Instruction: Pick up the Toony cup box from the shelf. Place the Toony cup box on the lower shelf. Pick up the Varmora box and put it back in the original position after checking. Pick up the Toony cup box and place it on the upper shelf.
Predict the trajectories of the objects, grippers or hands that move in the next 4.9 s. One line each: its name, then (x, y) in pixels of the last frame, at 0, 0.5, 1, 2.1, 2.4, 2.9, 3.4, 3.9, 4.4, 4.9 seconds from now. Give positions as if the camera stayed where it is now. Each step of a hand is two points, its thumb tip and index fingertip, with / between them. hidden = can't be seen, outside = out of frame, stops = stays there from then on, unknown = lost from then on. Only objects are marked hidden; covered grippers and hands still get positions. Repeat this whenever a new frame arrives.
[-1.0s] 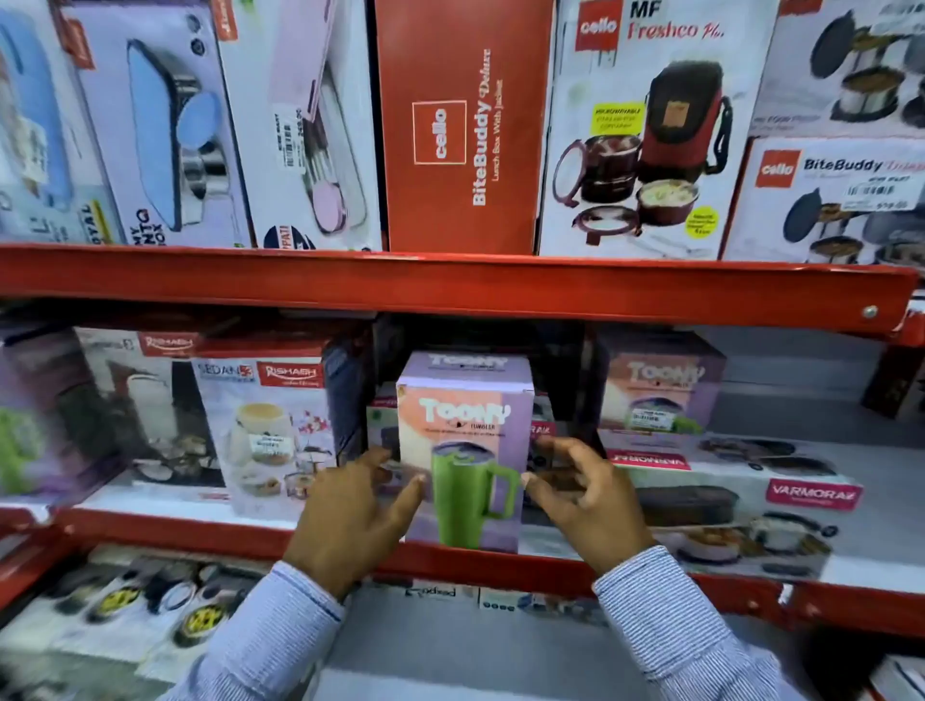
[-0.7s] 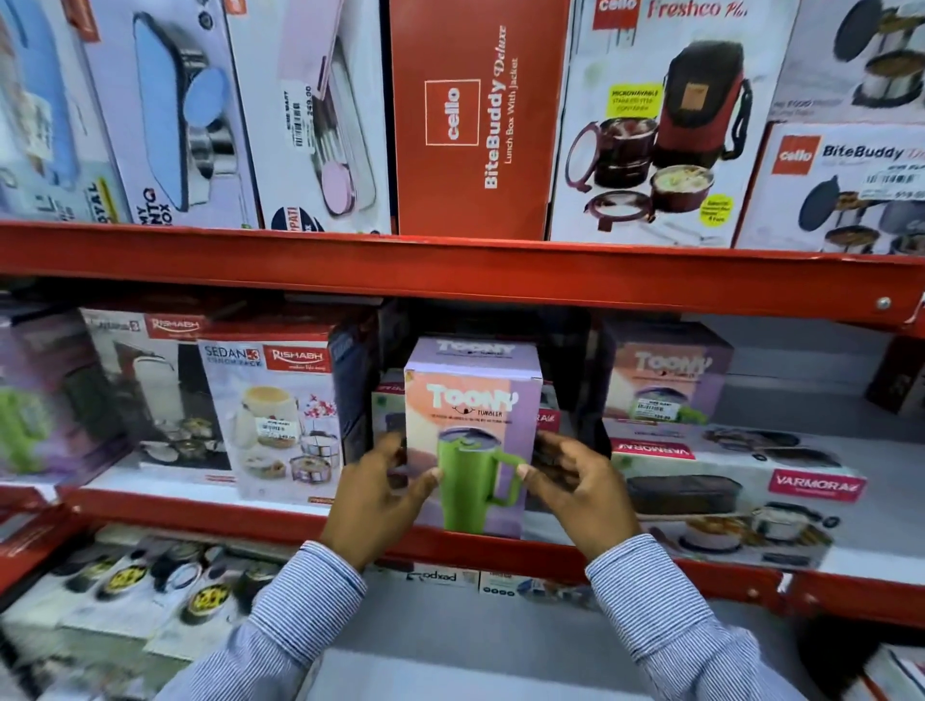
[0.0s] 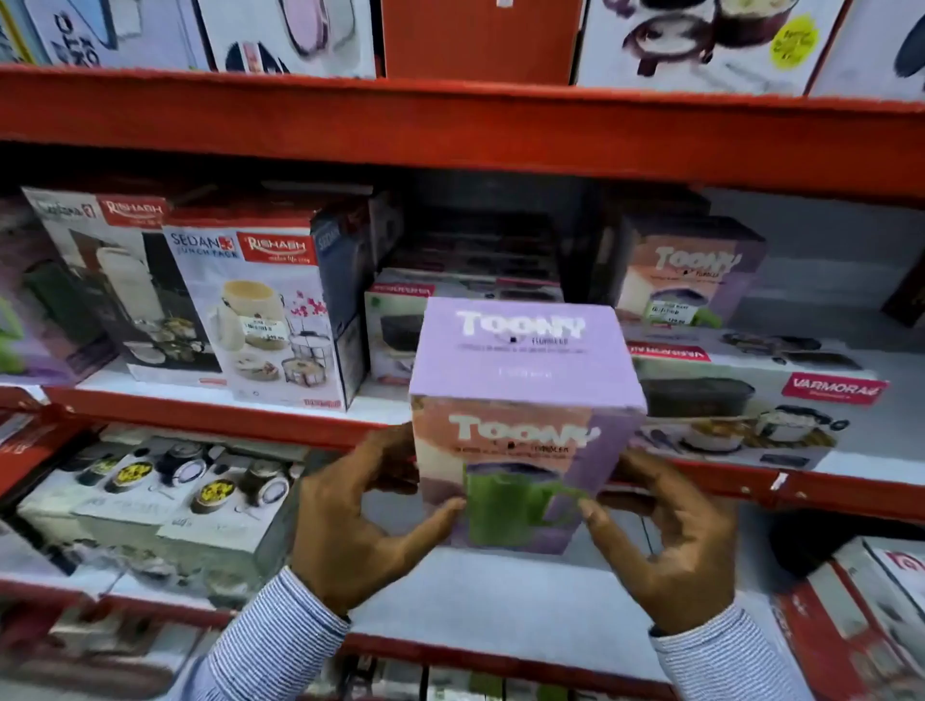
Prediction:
purple Toony tumbler box: (517, 431) (516, 564) (531, 520) (531, 520) (531, 520) (531, 520) (531, 520) (531, 520) (515, 568) (566, 550)
Varmora lunch box carton: (744, 400) (744, 400) (744, 400) (639, 300) (534, 328) (461, 375) (455, 382) stops
left hand: (460, 501)/(431, 442) (481, 607)/(472, 567) (445, 559)/(456, 523) (496, 289)/(466, 244) (407, 325)/(392, 290) (367, 387)/(353, 361) (364, 390)/(349, 364) (350, 441)/(333, 414) (484, 613)/(470, 549) (512, 562)/(482, 505)
right hand: (589, 502)/(607, 447) (552, 614)/(561, 573) (593, 587)/(597, 542) (788, 347)/(816, 296) (663, 371)/(679, 323) (564, 410)/(573, 370) (560, 412)/(570, 375) (606, 458)/(603, 441) (566, 617)/(552, 555) (625, 554)/(613, 502)

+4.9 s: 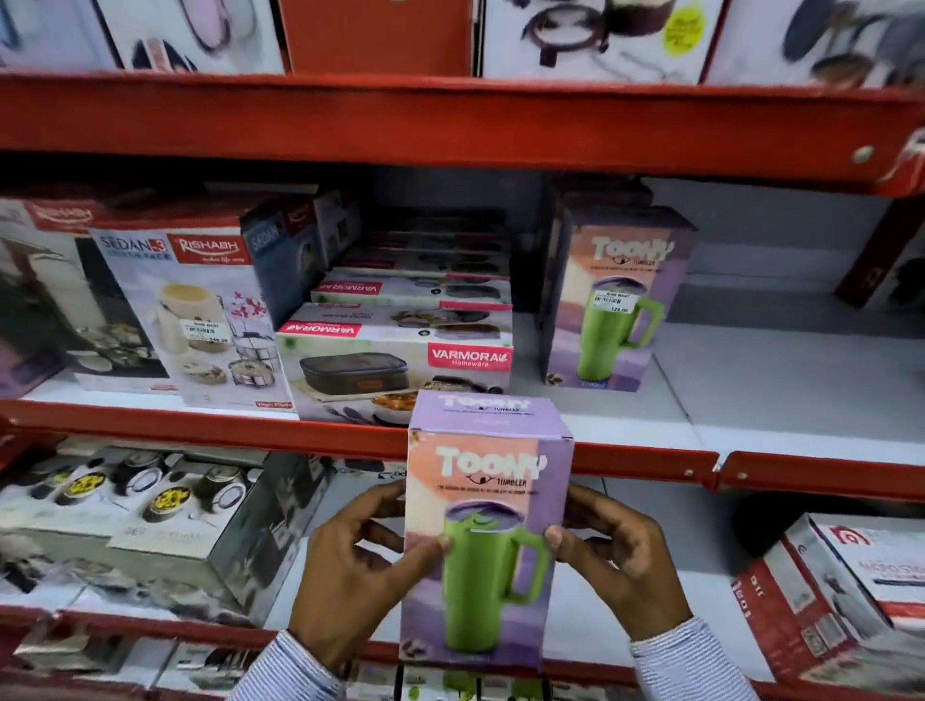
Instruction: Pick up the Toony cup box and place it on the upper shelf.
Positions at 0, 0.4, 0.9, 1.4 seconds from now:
purple Toony tumbler box: (484, 532) (661, 445) (692, 336) (680, 344)
left hand: (445, 548)/(422, 495) (591, 478)/(533, 406) (625, 364)/(599, 313) (618, 361)/(604, 322)
right hand: (551, 535)/(551, 486) (716, 473)/(729, 404) (725, 356)/(727, 308) (704, 356)/(712, 312)

